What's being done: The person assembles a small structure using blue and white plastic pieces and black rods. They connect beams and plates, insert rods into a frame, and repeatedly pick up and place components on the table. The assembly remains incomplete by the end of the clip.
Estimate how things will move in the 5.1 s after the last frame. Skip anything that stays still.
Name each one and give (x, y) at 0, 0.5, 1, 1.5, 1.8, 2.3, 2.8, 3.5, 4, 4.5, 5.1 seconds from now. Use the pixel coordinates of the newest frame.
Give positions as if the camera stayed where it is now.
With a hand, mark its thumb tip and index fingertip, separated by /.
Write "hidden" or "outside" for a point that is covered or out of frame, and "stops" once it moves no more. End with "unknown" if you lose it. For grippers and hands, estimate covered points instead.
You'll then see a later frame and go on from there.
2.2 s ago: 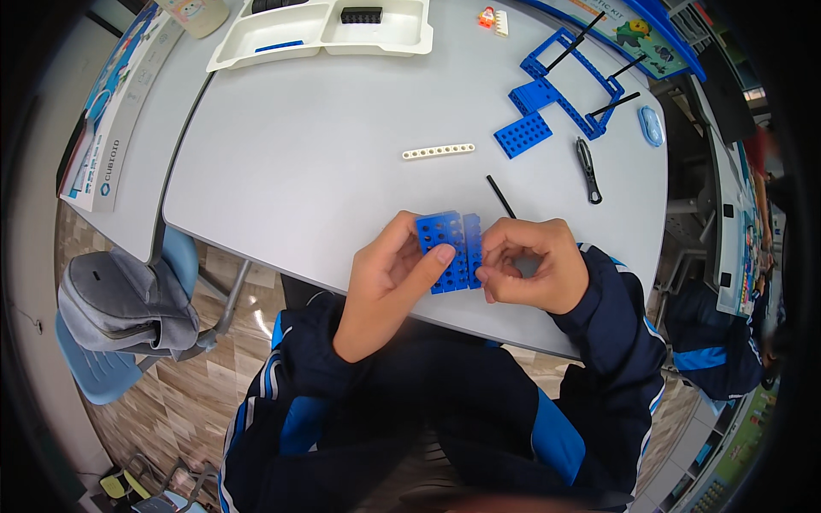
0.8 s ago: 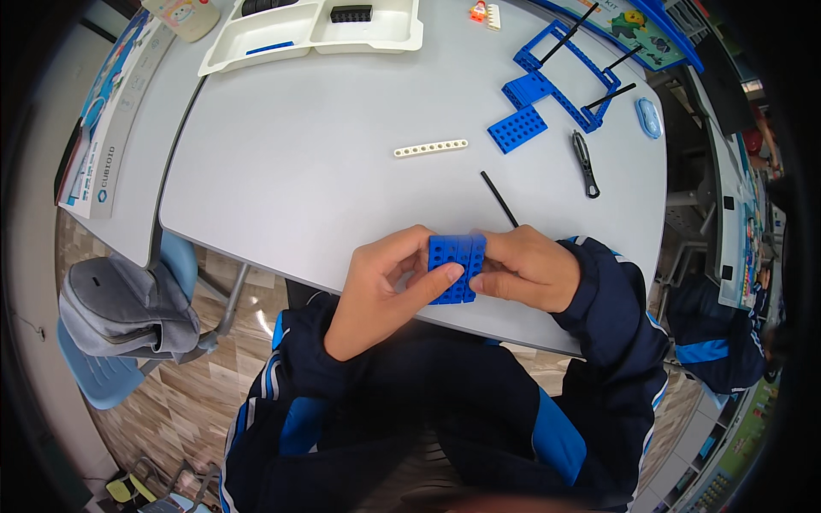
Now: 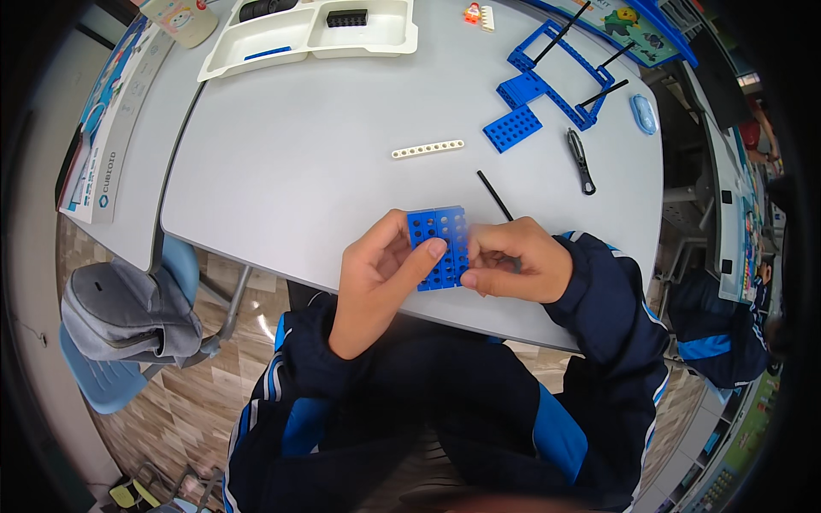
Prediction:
wide blue perforated plate: (439, 248) (389, 224) (364, 210) (358, 217) (361, 223) (362, 222) (359, 235) (362, 241) (362, 243) (361, 245) (366, 238)
short black rod: (495, 196) (495, 196) (475, 168) outside hidden hidden hidden hidden hidden hidden hidden
left hand: (439, 244)/(439, 238) (379, 213)/(403, 207) (351, 199)/(373, 200) (343, 207)/(363, 207) (346, 214)/(368, 212) (347, 210)/(370, 213) (342, 220)/(371, 222) (342, 221)/(375, 236) (341, 223)/(374, 238) (342, 230)/(376, 240) (353, 226)/(381, 225)
right hand: (465, 285)/(482, 274) (508, 206)/(524, 198) (491, 183)/(489, 158) outside outside outside outside outside outside outside outside

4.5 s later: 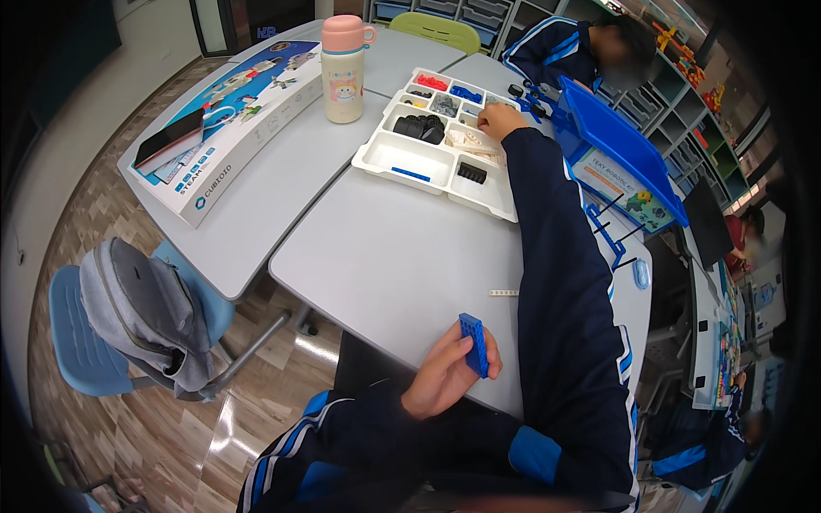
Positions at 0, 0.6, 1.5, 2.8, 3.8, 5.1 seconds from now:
wide blue perforated plate: (475, 345) (477, 342) (472, 331) (472, 335) (495, 285) (487, 285)
white perforated beam: (505, 292) (505, 292) (505, 292) (462, 142) hidden hidden
black pen-shaped tool: hidden hidden (585, 311) hidden (549, 322) (549, 322)
long black rod: (620, 268) (620, 268) (620, 268) hidden (608, 268) (609, 310)
long black rod: (611, 206) (611, 206) (611, 206) (611, 206) (611, 206) (630, 266)
long black rod: (589, 233) (589, 233) (589, 233) (589, 233) (589, 233) (592, 273)
long black rod: (630, 234) (630, 234) (630, 234) (630, 234) (630, 234) (641, 303)
blue perforated beam: (581, 222) (581, 222) (581, 222) (581, 222) (581, 222) (584, 267)
blue perforated beam: (614, 269) (614, 269) (614, 269) (614, 269) (612, 277) (615, 330)
long blue perforated beam: (607, 235) (607, 235) (607, 235) (607, 235) (607, 235) (608, 289)
left hand: (467, 332)/(483, 344) (474, 332)/(486, 335) (460, 334)/(466, 316) (465, 339)/(470, 321) (492, 292)/(485, 263) (580, 334)/(582, 317)
right hand: (483, 126)/(482, 126) (497, 112)/(503, 109) (585, 326)/(593, 317) (474, 150)/(471, 147) (607, 268)/(603, 263) (602, 311)/(605, 315)

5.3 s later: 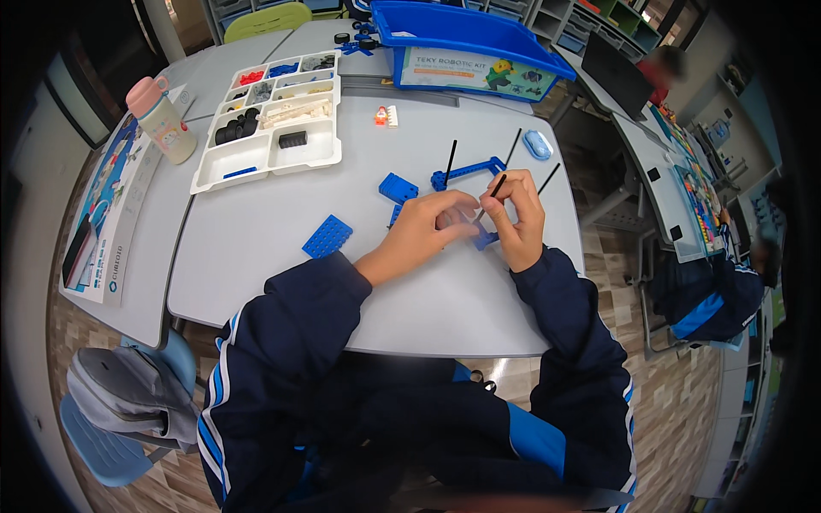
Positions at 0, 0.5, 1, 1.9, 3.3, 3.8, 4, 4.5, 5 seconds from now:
long black rod: (494, 194) (558, 184) (527, 177) (537, 175) hidden hidden hidden (520, 223) (512, 220)
long black rod: (513, 147) (475, 133) (475, 133) (460, 136) (476, 168) (475, 150) (491, 171) (490, 185) (512, 207)
long black rod: (450, 162) (428, 180) (428, 180) (427, 189) (396, 253) (414, 250) (428, 260) (421, 263) (427, 248)
long black rod: (548, 180) (515, 163) (515, 163) (530, 161) (512, 160) stops
blue perforated beam: (467, 171) (433, 169) (424, 166) (426, 168) (443, 161) (438, 151) (445, 162) (450, 172) (440, 154)
blue perforated beam: (493, 236) (498, 221) (497, 213) (518, 214) (506, 218) stops
long blue perforated beam: (490, 176) (482, 174) (479, 169) (476, 175) hidden (467, 198) (456, 193) stops
left hand: (474, 235)/(471, 215) (475, 241)/(477, 231) (471, 236)/(472, 228) (433, 165)/(415, 164) (443, 165)/(444, 186) (437, 161)/(436, 181) (447, 173)/(442, 190) (454, 182)/(461, 185) (442, 168)/(440, 181)
right hand: (487, 196)/(492, 199) (553, 180)/(539, 182) (517, 176)/(519, 178) (521, 179)/(528, 181) (494, 195)/(482, 206) (478, 208)/(484, 194) (488, 195)/(495, 171) (499, 201)/(504, 190) (517, 220)/(526, 210)

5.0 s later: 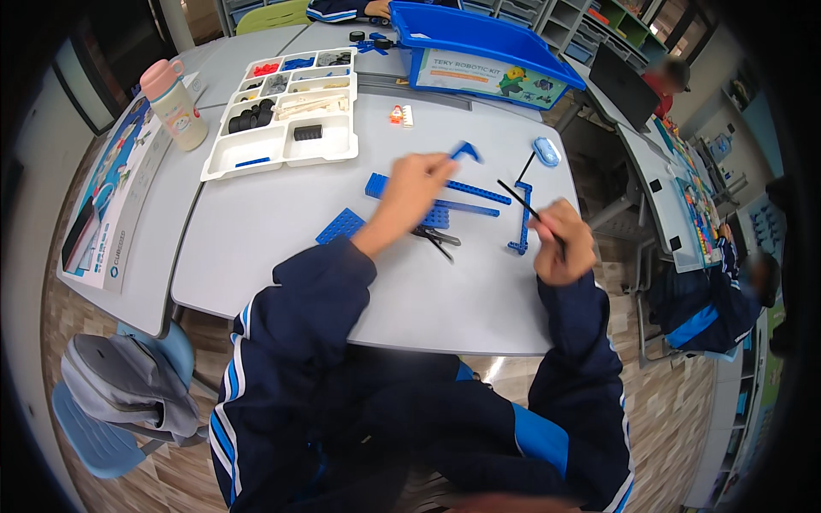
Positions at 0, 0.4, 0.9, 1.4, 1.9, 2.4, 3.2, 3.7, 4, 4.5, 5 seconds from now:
long black rod: (526, 209) (549, 190) hidden hidden hidden hidden hidden hidden hidden hidden hidden
long black rod: (439, 246) (434, 270) (423, 277) (433, 282) (388, 232) (410, 238) (453, 265) (446, 257) (464, 217) (491, 218) (450, 176)
blue perforated beam: (453, 155) (477, 175) (493, 196) (500, 189) (419, 123) (421, 146) (453, 157) (443, 183) (426, 192) (389, 215) (389, 215)
left hand: (457, 168)/(454, 181) (481, 184)/(486, 184) (493, 199)/(484, 222) (490, 189)/(476, 207) (415, 125)/(427, 156) (422, 142)/(439, 168) (441, 149)/(448, 177) (446, 186)/(437, 178) (464, 197)/(457, 194) (477, 203)/(462, 229) (447, 167)/(448, 194)
right hand: (531, 221)/(540, 212) (544, 181)/(528, 187) (511, 204)/(515, 205) (515, 203)/(516, 203) (478, 210)/(482, 214) (477, 198)/(481, 192) (435, 252)/(452, 271) (475, 217)/(475, 238) (492, 190)/(485, 205) (545, 163)/(540, 180) (508, 179)/(524, 176)

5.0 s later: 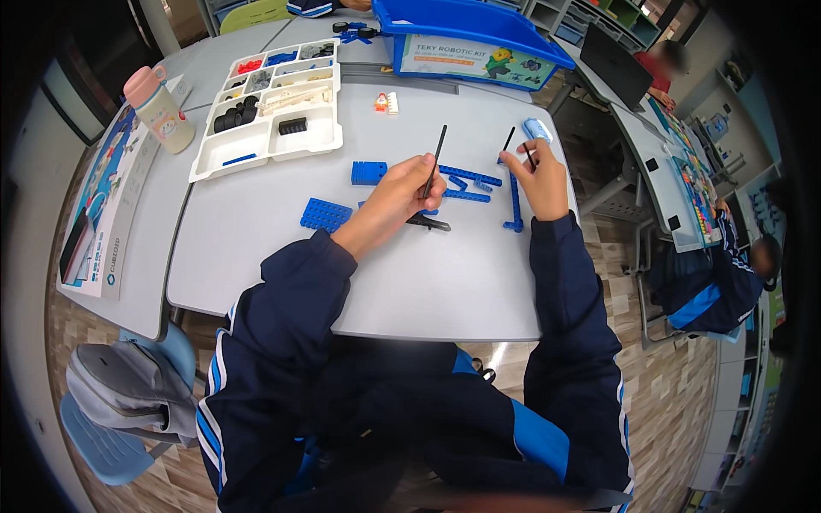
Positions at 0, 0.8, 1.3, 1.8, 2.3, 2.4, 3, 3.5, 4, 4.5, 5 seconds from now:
long black rod: (435, 160) (431, 161) (451, 177) (409, 148) (379, 134) (375, 133) (414, 163) (434, 188) (440, 194) (429, 186) (440, 174)
long black rod: (507, 142) (517, 147) (507, 157) (544, 144) hidden hidden hidden hidden hidden hidden hidden
blue perforated beam: (516, 199) (504, 215) (501, 234) (455, 199) (428, 174) (428, 168) (430, 163) (450, 177) (469, 174) (440, 177) (428, 167)
left hand: (433, 152)/(435, 179) (460, 175)/(464, 167) (477, 195)/(482, 193) (438, 155)/(450, 158) (407, 133)/(416, 136) (406, 132)/(418, 138) (440, 163)/(453, 176) (460, 191)/(456, 206) (458, 193)/(445, 218) (433, 188)/(417, 182) (450, 181)/(456, 174)
right hand: (498, 162)/(515, 157) (501, 158)/(498, 158) (506, 163)/(496, 170) (544, 158)/(539, 164) (448, 220)/(472, 203) (458, 205)/(480, 193) (480, 181)/(483, 198) (476, 172)/(491, 187) (502, 162)/(491, 188) (479, 174)/(480, 173) (490, 167)/(462, 181)

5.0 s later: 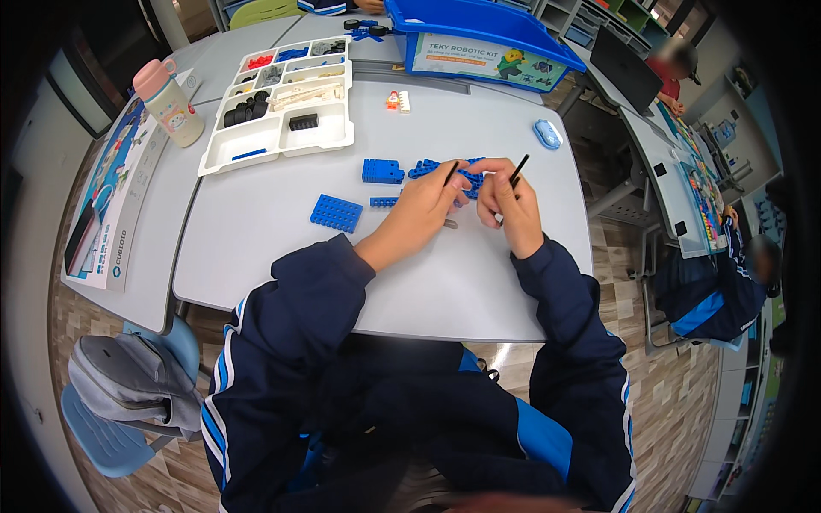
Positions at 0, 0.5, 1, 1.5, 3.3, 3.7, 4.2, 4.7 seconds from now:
blue motor block: (382, 171) (382, 171) (382, 171) (382, 171) (387, 169) (441, 169) (413, 164) (230, 149)
long black rod: (452, 173) (535, 193) hidden hidden hidden hidden hidden hidden
left hand: (461, 181)/(467, 174) (480, 210)/(483, 172) (465, 190)/(473, 175) (437, 165)/(415, 120) (384, 181)/(391, 154) (450, 184)/(434, 156) (417, 181)/(410, 148) (226, 158)/(228, 138)
right hand: (502, 168)/(474, 181) (518, 169)/(506, 184) (488, 195)/(480, 199) (410, 116)/(439, 123) (432, 223)/(427, 172) (441, 200)/(451, 142) (441, 204)/(447, 150) (446, 193)/(444, 156)

